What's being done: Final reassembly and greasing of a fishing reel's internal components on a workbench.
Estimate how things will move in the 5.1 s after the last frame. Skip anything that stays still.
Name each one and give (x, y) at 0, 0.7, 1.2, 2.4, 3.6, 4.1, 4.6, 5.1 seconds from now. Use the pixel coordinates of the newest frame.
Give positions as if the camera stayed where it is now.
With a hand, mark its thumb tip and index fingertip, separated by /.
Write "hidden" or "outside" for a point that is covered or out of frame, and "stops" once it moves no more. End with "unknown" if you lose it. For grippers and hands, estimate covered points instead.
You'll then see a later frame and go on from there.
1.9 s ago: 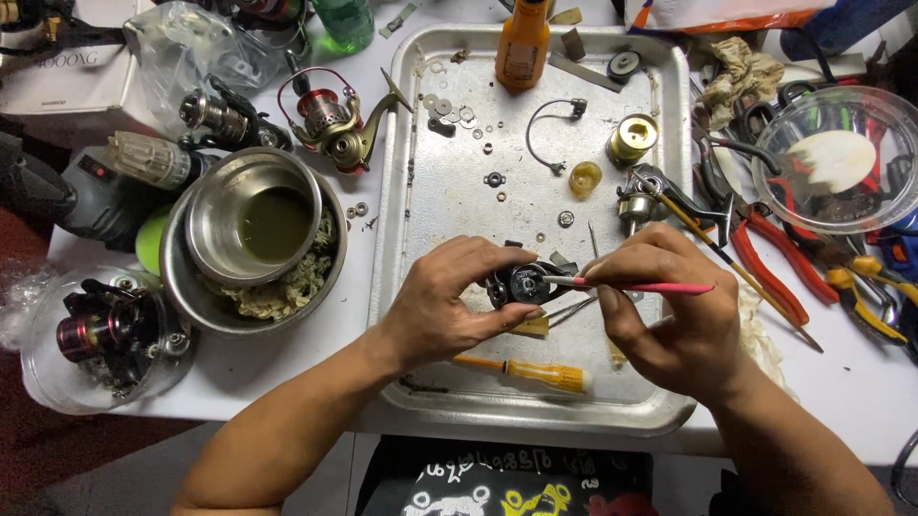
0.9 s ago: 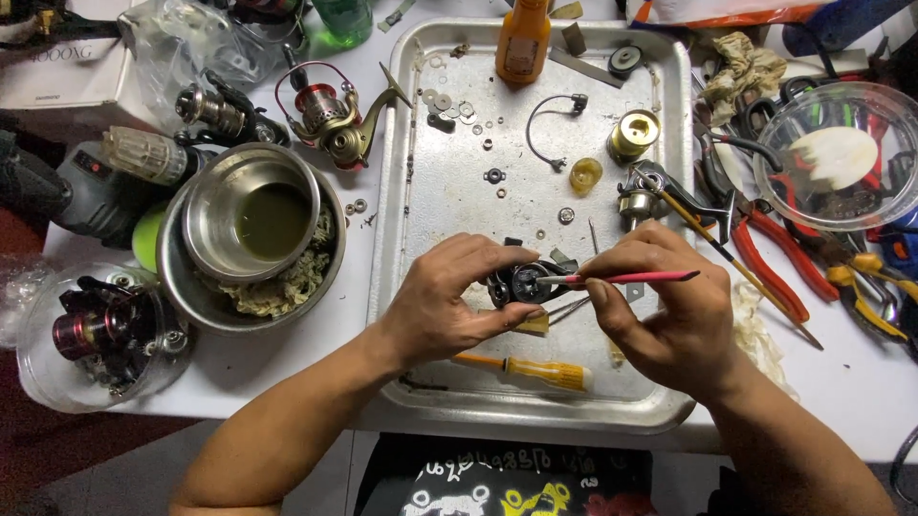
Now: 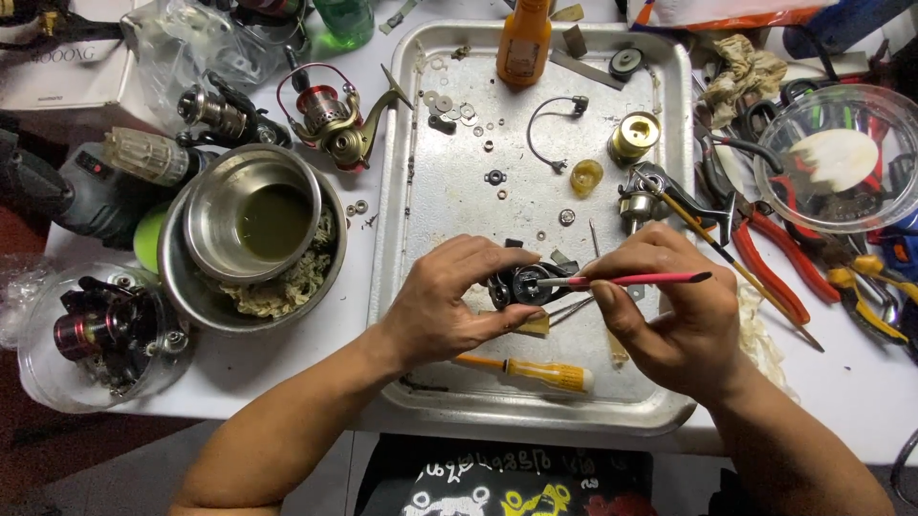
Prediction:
black reel rotor: (522, 285) (524, 284) (521, 273) (498, 255) (471, 213) (474, 219) (488, 233) (493, 241)
pink-handled grease brush: (625, 280) (628, 281) (714, 242) (601, 207) (604, 229) stops
left hand: (536, 313)/(535, 263) (537, 313)/(536, 263) (529, 302)/(527, 249) (514, 283)/(501, 221) (484, 234)/(474, 183) (484, 244)/(473, 193) (495, 260)/(487, 205) (503, 269)/(495, 213)
right hand: (599, 285)/(587, 271) (599, 281)/(595, 276) (682, 226)/(661, 210) (600, 225)/(603, 212) (628, 205)/(613, 167) (684, 176)/(694, 159) (712, 159)/(725, 142) (670, 194)/(691, 189)

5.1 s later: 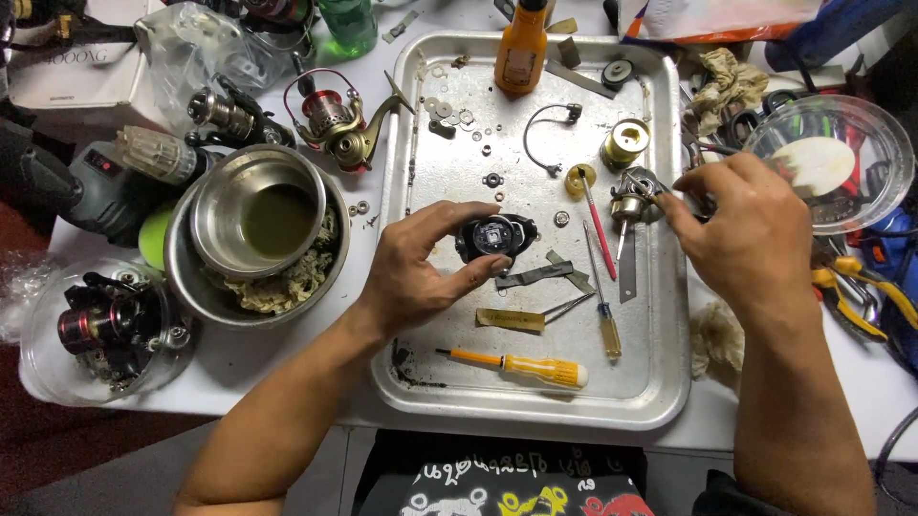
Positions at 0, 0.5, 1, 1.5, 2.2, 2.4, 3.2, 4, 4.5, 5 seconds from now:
black reel rotor: (493, 236) (493, 237) (496, 239) (499, 242) (484, 237) (467, 220) (496, 261) (503, 276) (510, 277) (516, 277)
reel body with metal shaft: (633, 196) (633, 196) (633, 196) (638, 195) (620, 189) (557, 249) (522, 308) (526, 307) (539, 304) (549, 298)
thin yellow-brown paintbrush: (657, 202) (668, 228) (753, 317) stops
left hand: (502, 263)/(496, 210) (501, 263)/(495, 211) (504, 265)/(499, 212) (506, 270)/(501, 216) (491, 266)/(483, 208) (460, 240)/(467, 197) (493, 284)/(504, 234) (508, 302)/(513, 248) (513, 301)/(517, 249) (519, 303)/(521, 251)
right hand: (660, 195)/(680, 191) (664, 241)/(689, 241) (666, 258)/(695, 252) (669, 215)/(692, 191) (675, 214)/(679, 198) (615, 272)/(614, 261) (570, 315)/(568, 318) (575, 308)/(569, 309) (577, 306)/(573, 304) (581, 298)/(575, 297)

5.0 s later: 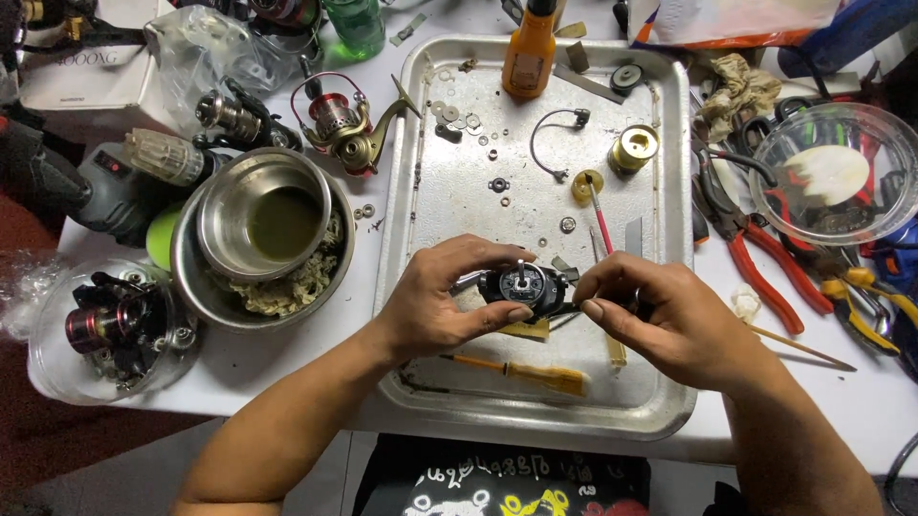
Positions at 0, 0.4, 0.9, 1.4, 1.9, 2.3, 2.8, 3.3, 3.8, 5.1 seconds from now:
black reel rotor: (521, 287) (512, 277) (537, 261) (544, 265) (539, 259) (561, 255) (612, 226) (662, 169) (635, 187) (574, 225)
reel body with metal shaft: (554, 310) (544, 299) (524, 286) (512, 281) (493, 269) (508, 264) (501, 248) (454, 202) (444, 211) (449, 244)
left hand: (523, 312)/(527, 260) (522, 305)/(519, 255) (528, 313)/(530, 246) (526, 312)/(530, 255) (513, 297)/(511, 243) (515, 294)/(511, 239) (505, 279)/(501, 226) (470, 226)/(447, 195) (458, 225)/(431, 175) (474, 255)/(437, 208)
right hand: (587, 308)/(581, 307) (580, 301)/(571, 300) (590, 291)/(574, 278) (585, 329)/(599, 224) (530, 293)/(566, 249) (545, 290)/(551, 234) (614, 268)/(628, 190) (655, 199)/(681, 140) (628, 222)/(646, 162) (574, 257)/(567, 205)

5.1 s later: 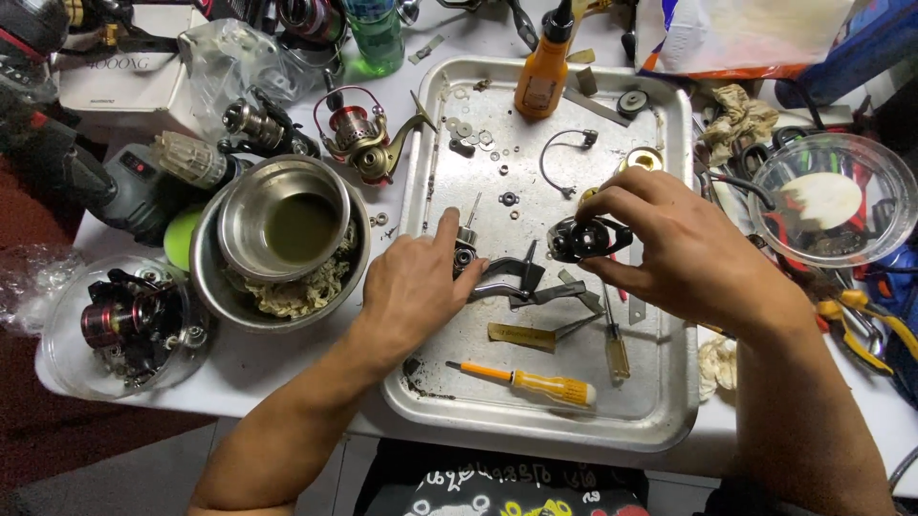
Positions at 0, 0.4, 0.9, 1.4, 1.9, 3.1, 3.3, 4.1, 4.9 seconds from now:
black reel rotor: (585, 238) (539, 269) (530, 254) (533, 261) (526, 274) (521, 264) (523, 262) (477, 208) (481, 222)
left hand: (485, 264)/(451, 218) (522, 298)/(527, 239) (515, 279)/(511, 224) (486, 269)/(512, 212) (501, 296)/(531, 241) (524, 309)/(504, 233) (525, 302)/(507, 236) (441, 202)/(450, 191) (443, 205)/(475, 196)
right hand: (584, 268)/(578, 219) (534, 295)/(550, 249) (547, 287)/(551, 220) (546, 286)/(526, 235) (550, 303)/(517, 229) (540, 284)/(533, 245) (541, 284)/(527, 229) (601, 187)/(606, 166) (578, 137)/(575, 118)

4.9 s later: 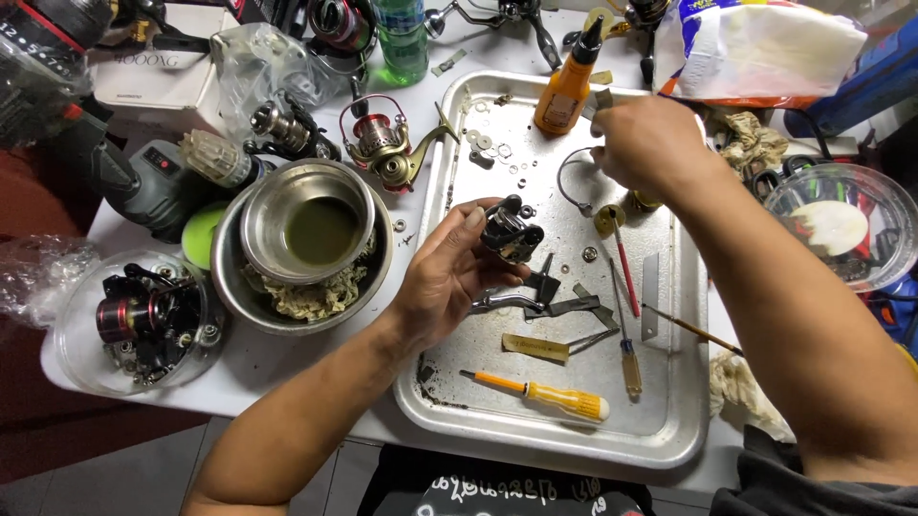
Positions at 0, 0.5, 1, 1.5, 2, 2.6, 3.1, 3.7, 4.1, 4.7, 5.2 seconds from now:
black reel rotor: (509, 234) (514, 240) (510, 266) (530, 271) (546, 277) (519, 238) (532, 246) (538, 250) (551, 274) stops
curved bail wire with black arm: (568, 161) (555, 153) (652, 170) (617, 266) (632, 256) (616, 252) (595, 267) (603, 243) (603, 252) (580, 262) (625, 250)
left hand: (476, 215)/(503, 208) (485, 235)/(504, 209) (476, 265)/(519, 218) (512, 303)/(522, 235) (537, 312)/(534, 245) (490, 220)/(510, 224) (504, 229)/(513, 241) (513, 254)/(509, 222) (557, 309)/(544, 251) (558, 306)/(545, 259) (556, 309)/(543, 250)
right hand: (598, 155)/(595, 137) (601, 153)/(593, 140) (655, 205)/(666, 177) (629, 275)/(615, 246) (648, 259)/(633, 238) (625, 249)/(617, 233) (592, 269)/(589, 256) (608, 250)/(610, 237) (608, 261)/(602, 248) (584, 267)/(589, 260) (631, 261)/(632, 245)

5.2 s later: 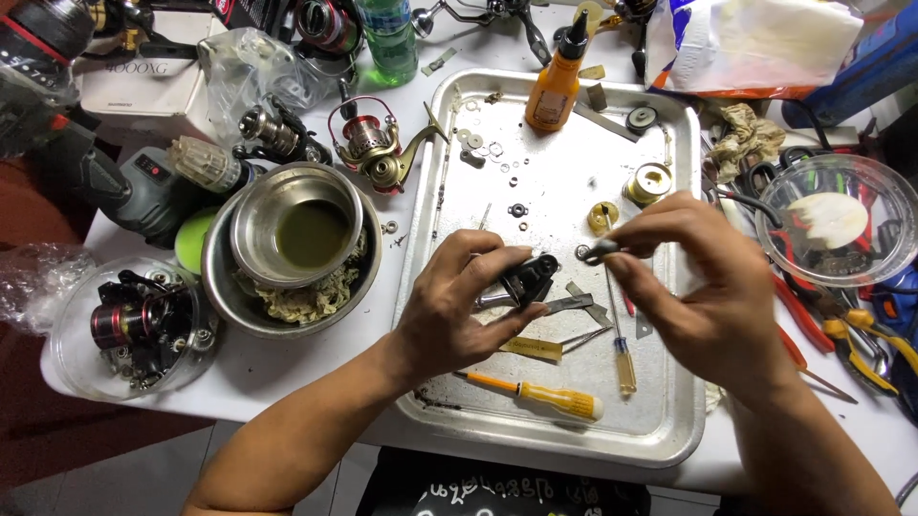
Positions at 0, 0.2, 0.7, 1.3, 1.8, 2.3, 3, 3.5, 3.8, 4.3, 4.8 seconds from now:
black reel rotor: (528, 280) (521, 301) (505, 316) (513, 313) (522, 310) stops
pink-handled grease brush: (627, 298) (627, 298) (627, 298) (627, 298) (627, 298) (627, 298) (621, 269) (621, 256) (690, 242) (667, 182) (640, 191)
curved bail wire with black arm: (601, 251) (606, 257) (586, 314) (536, 306) (519, 319) (542, 308) (531, 284) (536, 289) (530, 289) (535, 275) (539, 277)
left hand: (541, 310)/(525, 250) (542, 328)/(540, 275) (538, 346)/(528, 292) (517, 308)/(482, 316) (534, 327)/(486, 337) (533, 325)/(545, 333) (516, 298)/(520, 299) (515, 301)/(521, 298) (505, 288)/(515, 292) (513, 293)/(522, 293) (518, 284)/(531, 296)
right hand: (610, 261)/(613, 244) (613, 259)/(616, 245) (605, 317)/(583, 311) (577, 328)/(550, 297) (544, 337)/(528, 301) (545, 334)/(532, 298) (608, 269)/(611, 253) (617, 257)/(612, 253) (677, 254)/(680, 222) (655, 185)/(649, 183) (627, 193)/(621, 190)

